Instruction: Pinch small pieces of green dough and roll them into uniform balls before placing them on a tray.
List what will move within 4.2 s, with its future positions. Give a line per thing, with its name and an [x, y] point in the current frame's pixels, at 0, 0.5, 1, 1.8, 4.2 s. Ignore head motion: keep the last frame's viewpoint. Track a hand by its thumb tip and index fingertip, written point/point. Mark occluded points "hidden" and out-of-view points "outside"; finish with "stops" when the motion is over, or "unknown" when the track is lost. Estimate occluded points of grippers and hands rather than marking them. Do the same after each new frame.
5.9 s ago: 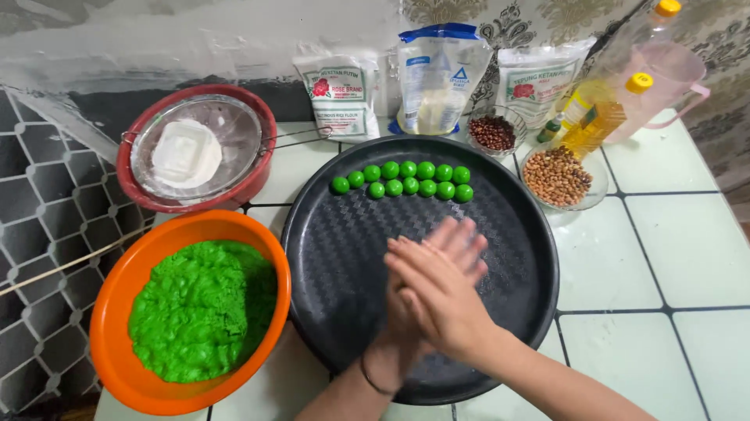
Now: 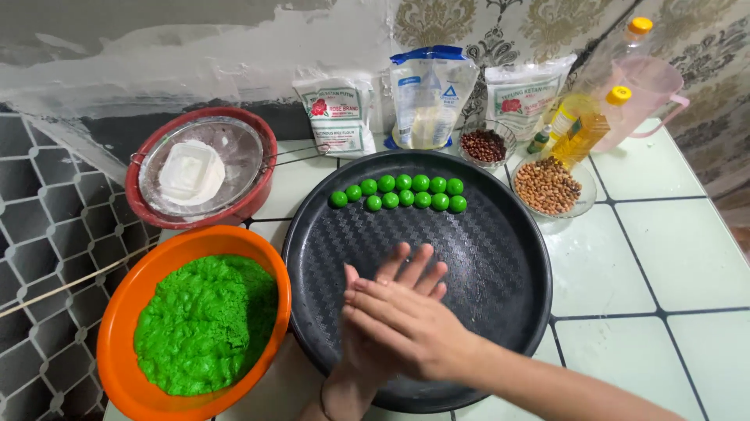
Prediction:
left hand: [362, 270]/[402, 245] [394, 284]/[393, 268] [340, 250]/[385, 224] [379, 268]/[429, 250] [423, 307]/[402, 277]
right hand: [373, 340]/[345, 309] [361, 325]/[339, 297] [363, 323]/[347, 280] [398, 312]/[380, 277] [390, 339]/[376, 297]

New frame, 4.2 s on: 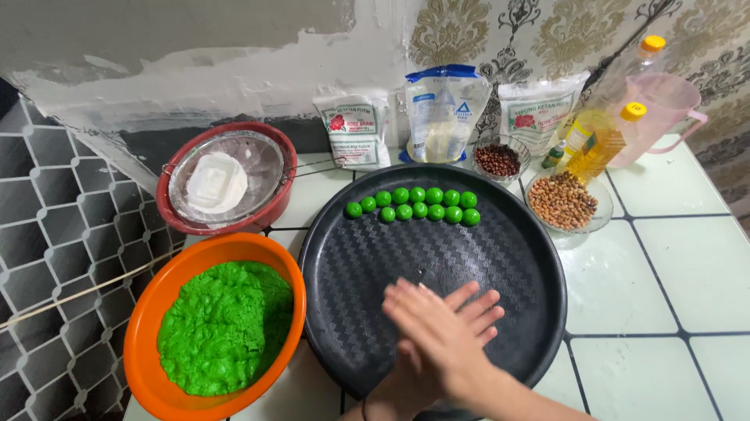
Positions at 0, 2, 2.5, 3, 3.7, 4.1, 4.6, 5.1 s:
left hand: [438, 319]/[418, 289] [391, 288]/[446, 270] [385, 306]/[425, 275] [409, 288]/[434, 263] [378, 304]/[395, 277] [389, 307]/[433, 272] [393, 294]/[432, 274] [382, 299]/[427, 267]
right hand: [405, 347]/[392, 305] [411, 359]/[395, 320] [388, 371]/[368, 323] [397, 339]/[388, 291] [378, 347]/[367, 288] [383, 364]/[367, 315] [408, 350]/[396, 302] [422, 337]/[400, 291]

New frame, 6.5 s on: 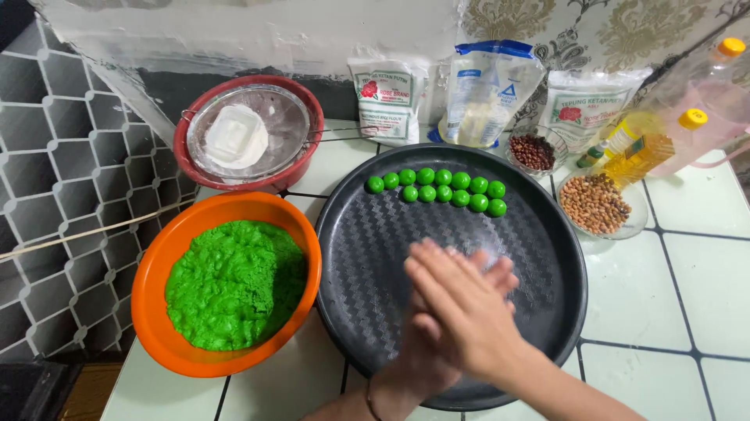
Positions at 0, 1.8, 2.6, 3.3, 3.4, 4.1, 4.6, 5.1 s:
small green dough ball: hidden hidden [417, 331] [419, 325] [421, 330] [451, 332] [426, 319] [406, 197]
left hand: [428, 297]/[433, 258] [379, 261]/[430, 249] [382, 282]/[443, 263] [401, 259]/[459, 262] [406, 264]/[461, 271] [428, 279]/[447, 285] [406, 271]/[419, 273] [406, 291]/[419, 283]
right hand: [414, 336]/[402, 284] [401, 314]/[388, 265] [445, 335]/[414, 285] [446, 334]/[413, 323] [442, 342]/[417, 333] [463, 327]/[443, 315] [426, 317]/[414, 308] [408, 202]/[402, 192]

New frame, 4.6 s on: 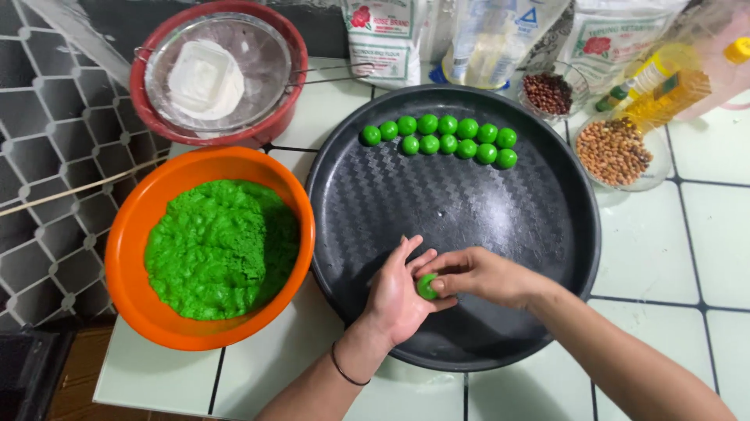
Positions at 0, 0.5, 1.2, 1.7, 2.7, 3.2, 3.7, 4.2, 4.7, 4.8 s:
small green dough ball: [429, 287] [404, 151] [391, 149] stops
left hand: [407, 235]/[420, 235] [407, 257]/[421, 248] [413, 263]/[427, 260] [415, 269]/[428, 266] stops
right hand: [429, 285]/[416, 274] [407, 157]/[400, 145] [395, 158]/[389, 136] [409, 150]/[413, 146] [421, 150]/[410, 126] [412, 164]/[406, 136] [394, 163]/[393, 137] [414, 177]/[412, 147] stops

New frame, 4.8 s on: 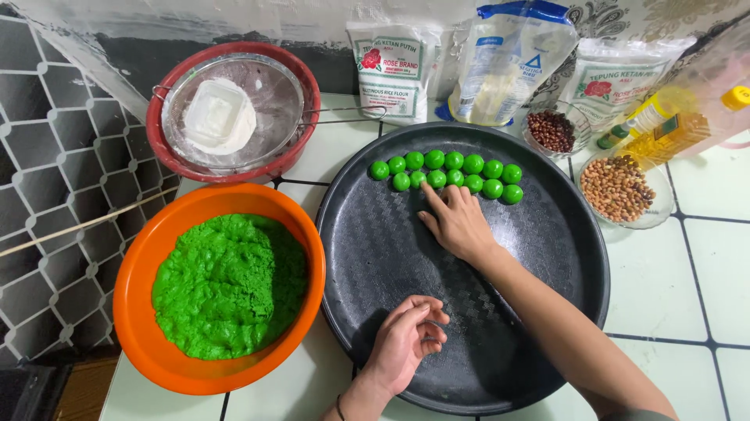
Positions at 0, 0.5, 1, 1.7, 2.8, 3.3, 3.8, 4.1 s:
left hand: [426, 306]/[439, 306] [416, 315]/[430, 311] outside outside outside outside outside outside/[81, 416]
right hand: [420, 214]/[424, 182] [415, 215]/[417, 181] [476, 301]/[468, 281] [457, 317]/[447, 298] [294, 388]/[260, 351] [296, 378]/[264, 349] [302, 368]/[264, 344] [285, 375]/[250, 344]

